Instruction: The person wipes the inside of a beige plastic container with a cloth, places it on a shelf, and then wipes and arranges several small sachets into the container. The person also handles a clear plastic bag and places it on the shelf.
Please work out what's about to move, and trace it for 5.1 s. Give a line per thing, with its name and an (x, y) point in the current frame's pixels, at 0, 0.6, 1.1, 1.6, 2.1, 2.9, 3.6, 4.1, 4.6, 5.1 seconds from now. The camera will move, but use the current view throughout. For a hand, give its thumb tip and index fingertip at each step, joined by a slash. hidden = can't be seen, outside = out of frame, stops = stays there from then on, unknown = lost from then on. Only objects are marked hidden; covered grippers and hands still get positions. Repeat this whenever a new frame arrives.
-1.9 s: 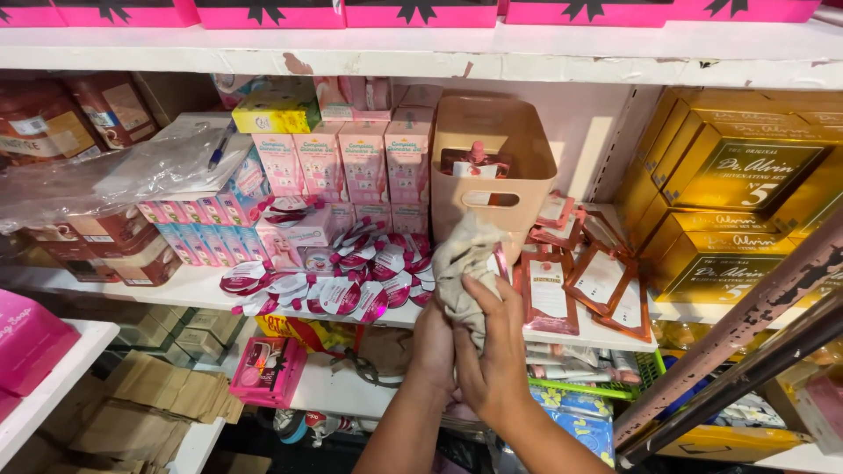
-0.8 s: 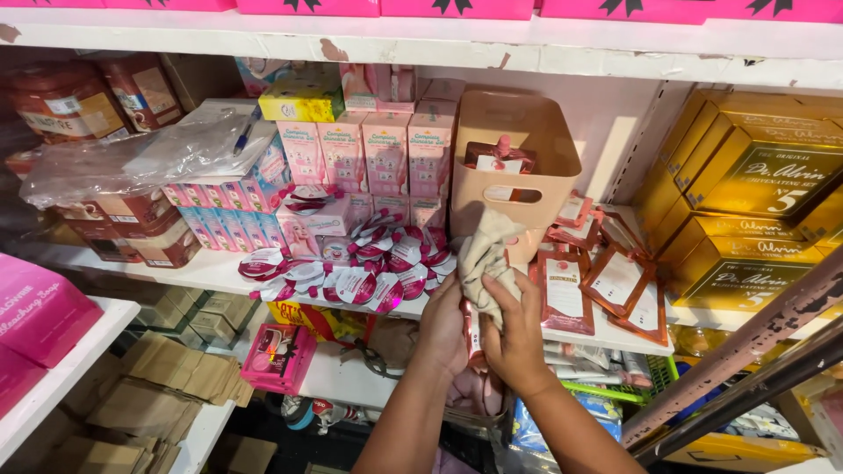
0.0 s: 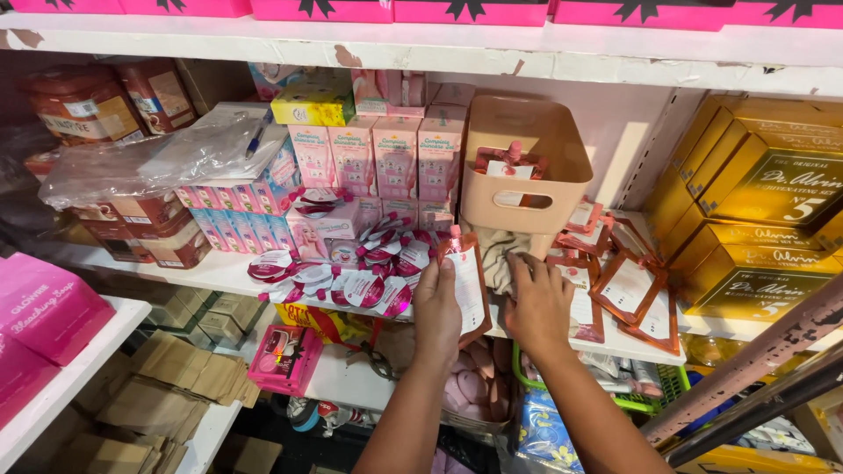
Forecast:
beige cloth: (501, 257) (540, 275) stops
red spouted sachet with white label: (466, 290) (474, 289) (482, 295) (453, 277) (453, 256) (483, 267) (509, 269) (639, 176) (576, 128) (547, 150)
left hand: (445, 262)/(459, 256) (456, 260)/(467, 256) (467, 257)/(473, 257) (446, 258)/(428, 247) (466, 299)/(447, 240) (475, 251)/(488, 236) (492, 243)/(498, 240) (514, 201)/(518, 174) (515, 174)/(514, 116) (502, 166)/(522, 130)
right hand: (515, 301)/(514, 252) (517, 312)/(520, 261) (518, 255)/(514, 242) (490, 234)/(486, 232) (472, 241)/(479, 238) (532, 193)/(527, 182) (534, 218)/(530, 205) (689, 182)/(704, 160) (618, 118)/(629, 104) (565, 133)/(572, 107)

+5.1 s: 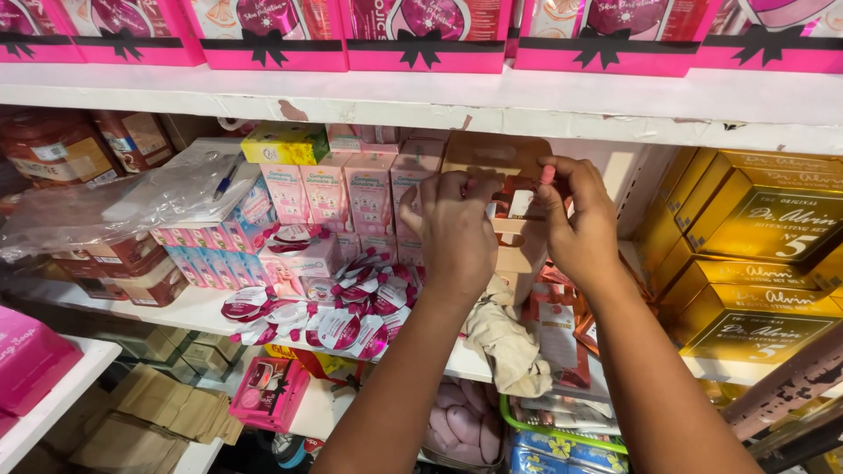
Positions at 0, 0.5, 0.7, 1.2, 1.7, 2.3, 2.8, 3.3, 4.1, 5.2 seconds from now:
red spouted sachet with white label: (523, 203) (522, 214) (524, 213) (524, 218) (536, 219) (523, 215) (532, 203) (530, 213) (548, 209) (549, 224)
red spouted sachet with white label: (493, 207) (497, 211) (497, 210) (501, 214) (497, 211) (493, 208) (500, 209) (507, 211) (514, 203) (505, 223)
beige plastic container: (501, 204) (503, 207) (505, 207) (507, 207) (512, 200) stops
left hand: (478, 218)/(497, 183) (482, 214)/(496, 189) (484, 209)/(495, 189) (489, 225)/(498, 195) (501, 228)/(507, 181) (496, 230)/(510, 188) (504, 216)/(508, 181) (499, 211)/(503, 178) (519, 208)/(512, 151) (516, 219)/(511, 189)
right hand: (540, 187)/(547, 161) (539, 208)/(541, 186) (541, 209)/(542, 188) (537, 218)/(536, 195) (523, 230)/(534, 195) (531, 219)/(532, 203) (552, 185)/(549, 164) (550, 185)/(549, 161) (566, 177)/(568, 165) (554, 206)/(560, 186)

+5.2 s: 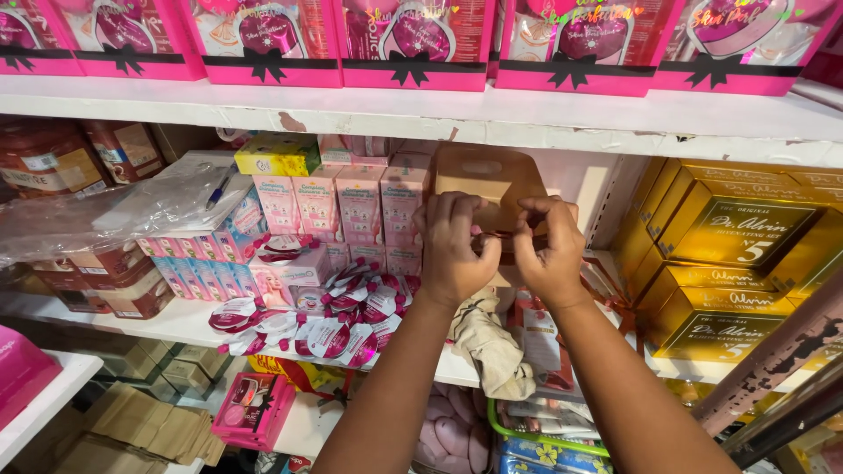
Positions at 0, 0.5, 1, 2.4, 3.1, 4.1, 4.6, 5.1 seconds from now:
beige plastic container: (489, 215) (485, 217) (485, 217) (502, 228) stops
left hand: (488, 234)/(482, 206) (471, 245)/(469, 214) (476, 247)/(473, 221) (509, 287)/(484, 237) (486, 298)/(459, 246) (555, 362)/(546, 320) (559, 351)/(529, 328) (556, 345)/(534, 325)
right hand: (524, 222)/(527, 203) (516, 244)/(518, 215) (514, 246)/(513, 219) (516, 302)/(522, 247) (491, 320)/(503, 269) (563, 361)/(572, 312) (565, 351)/(570, 315) (560, 349)/(568, 320)

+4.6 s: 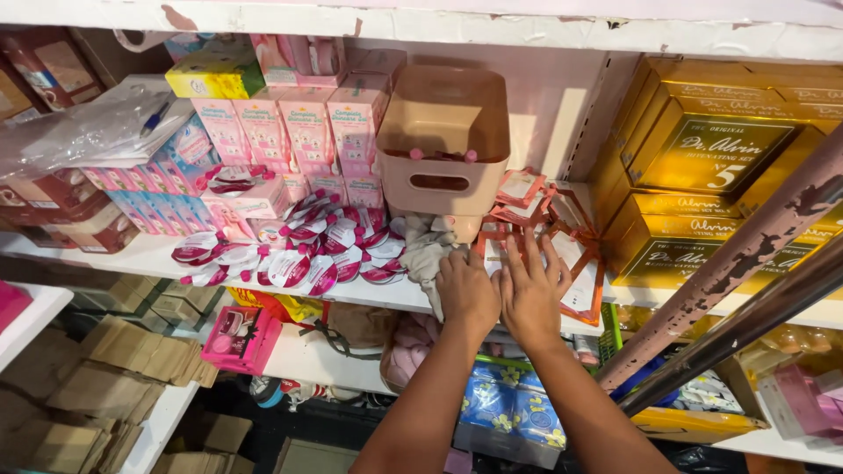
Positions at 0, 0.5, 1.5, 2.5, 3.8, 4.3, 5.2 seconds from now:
beige cloth: (424, 257) (424, 257) (424, 257) (422, 259) (476, 258) (395, 284) (350, 285)
red spouted sachet with white label: (497, 258) (495, 253) (533, 249) (383, 285) (445, 333) (423, 337) (408, 331)
left hand: (500, 273)/(474, 252) (500, 269)/(481, 251) (514, 276)/(510, 246) (372, 294)/(378, 283) (427, 325)/(452, 296) (405, 297)/(429, 289) (385, 298)/(412, 282)
right hand: (502, 272)/(509, 237) (498, 270)/(509, 243) (539, 259)/(556, 225) (431, 278)/(449, 246) (492, 273)/(495, 249) (426, 307)/(418, 278) (384, 334)/(383, 299)

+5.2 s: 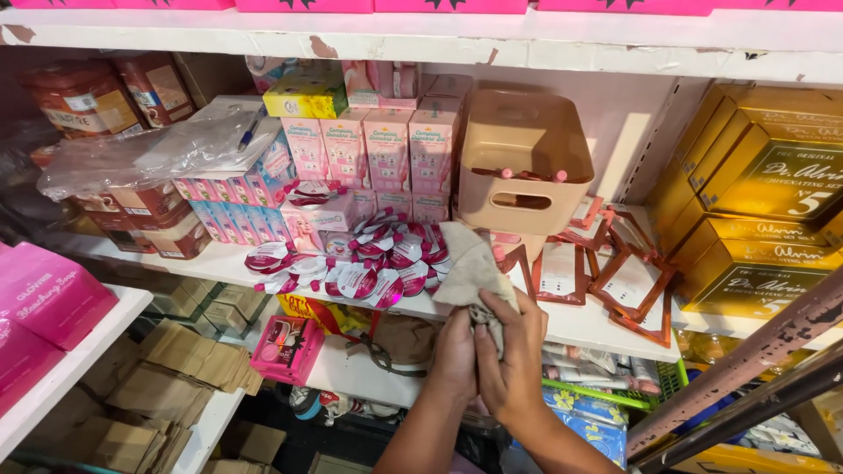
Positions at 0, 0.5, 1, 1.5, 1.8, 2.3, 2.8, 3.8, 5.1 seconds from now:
beige cloth: (473, 274) (465, 263) (384, 286) (319, 242) (194, 239) (55, 212) (184, 239) (16, 312) (411, 265)
red spouted sachet with white label: (486, 332) (477, 328) (439, 312) (419, 312) (364, 290) (274, 272) (274, 288) (208, 345) (414, 300)
left hand: (467, 297)/(493, 283) (470, 284)/(484, 262) (432, 259)/(462, 254) (404, 254)/(436, 253) (345, 234)/(376, 225) (217, 224)/(279, 210) (190, 264)/(262, 236) (109, 324)/(197, 286) (401, 286)/(408, 255)
right hand: (483, 328)/(486, 292) (495, 289)/(492, 261) (445, 295)/(445, 262) (423, 250)/(418, 223) (360, 268)/(351, 235) (278, 245)/(262, 212) (300, 247)/(285, 225) (206, 289)/(189, 269) (439, 252)/(430, 233)

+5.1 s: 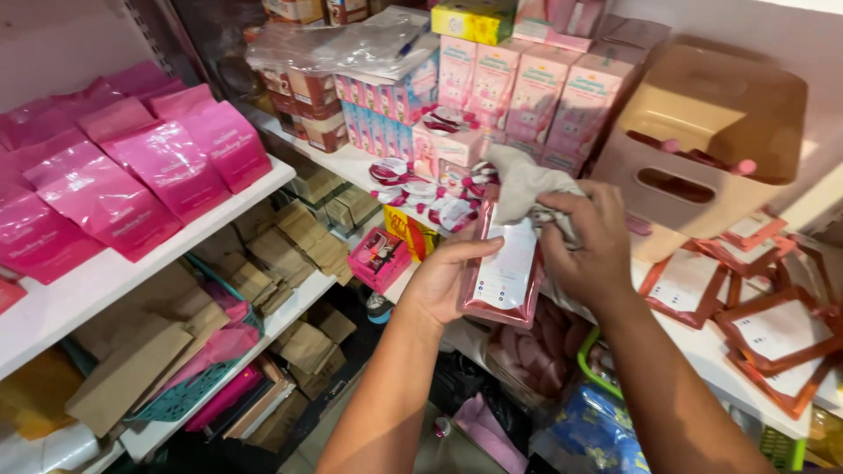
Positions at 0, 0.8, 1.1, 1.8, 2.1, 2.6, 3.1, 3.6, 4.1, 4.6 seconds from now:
beige cloth: (532, 188) (645, 273) (677, 316) stops
red spouted sachet with white label: (504, 263) (604, 263) (610, 265) (749, 252) (829, 210) (783, 218) (780, 214) outside (812, 111) (779, 103)
beige plastic container: (698, 142) (698, 142) (698, 142) (698, 142) (717, 158) (728, 154) (708, 154) (730, 174) stops
left hand: (496, 243)/(515, 216) (604, 246)/(607, 230) (610, 252)/(611, 235) (648, 185)/(640, 182) (649, 128)/(635, 133) (667, 157)/(676, 143) (653, 136)/(637, 136) (652, 135)/(615, 112) (709, 143)/(723, 64) (742, 144)/(739, 50)
right hand: (550, 224)/(549, 200) (633, 289)/(633, 259) (662, 267)/(661, 253) (832, 226)/(806, 229) outside outside outside outside outside (811, 124)/outside

